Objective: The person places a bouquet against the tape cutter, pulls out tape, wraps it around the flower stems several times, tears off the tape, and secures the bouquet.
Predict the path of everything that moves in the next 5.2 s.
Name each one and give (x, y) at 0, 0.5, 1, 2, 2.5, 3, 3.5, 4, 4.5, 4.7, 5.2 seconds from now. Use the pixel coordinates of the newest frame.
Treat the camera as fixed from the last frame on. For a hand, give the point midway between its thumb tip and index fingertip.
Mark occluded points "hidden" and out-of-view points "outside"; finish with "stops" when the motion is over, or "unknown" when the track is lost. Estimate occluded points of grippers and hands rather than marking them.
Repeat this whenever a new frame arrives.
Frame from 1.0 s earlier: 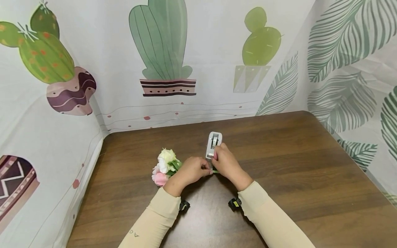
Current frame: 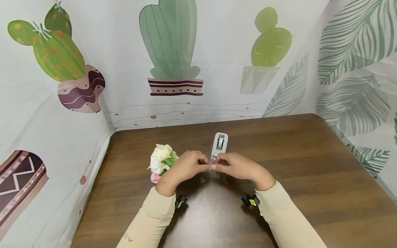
bouquet of white, yellow and pink flowers: (172, 162) (173, 152) (186, 118) (184, 110) stops
strip of clear tape: (213, 164) (212, 155) (217, 134) (212, 134) stops
left hand: (205, 167) (205, 154) (204, 142) (205, 137) (203, 136) (203, 134) (203, 134) (202, 135) stops
right hand: (210, 167) (210, 162) (213, 145) (208, 150) (206, 150) (207, 150) (206, 151) stops

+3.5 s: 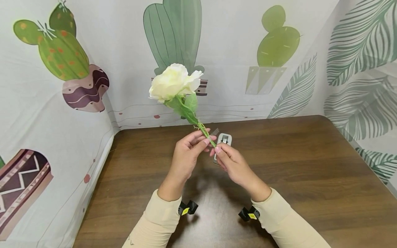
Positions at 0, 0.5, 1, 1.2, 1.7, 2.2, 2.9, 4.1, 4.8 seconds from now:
bouquet of white, yellow and pink flowers: (186, 107) (184, 108) (183, 108) (184, 108) (185, 108) (187, 108) (186, 110) (181, 115) (181, 115)

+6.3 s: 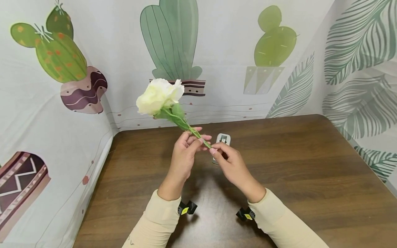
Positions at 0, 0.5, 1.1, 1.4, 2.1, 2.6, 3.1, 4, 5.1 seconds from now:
bouquet of white, yellow and pink flowers: (176, 115) (176, 116) (179, 114) (180, 114) (184, 113) (181, 114) (179, 116) (185, 113) (191, 109)

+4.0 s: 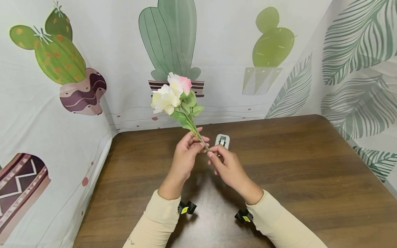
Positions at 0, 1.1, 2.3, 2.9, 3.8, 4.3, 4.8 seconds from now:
bouquet of white, yellow and pink flowers: (184, 114) (190, 110) (191, 120) (193, 128) (199, 143) (201, 145) (200, 146)
strip of clear tape: (202, 142) (203, 142) (199, 145) (199, 152) (202, 162) (203, 165) (203, 167)
left hand: (199, 135) (200, 136) (193, 136) (193, 141) (197, 153) (198, 159) (198, 163)
right hand: (203, 154) (202, 155) (196, 161) (197, 167) (199, 177) (201, 182) (202, 183)

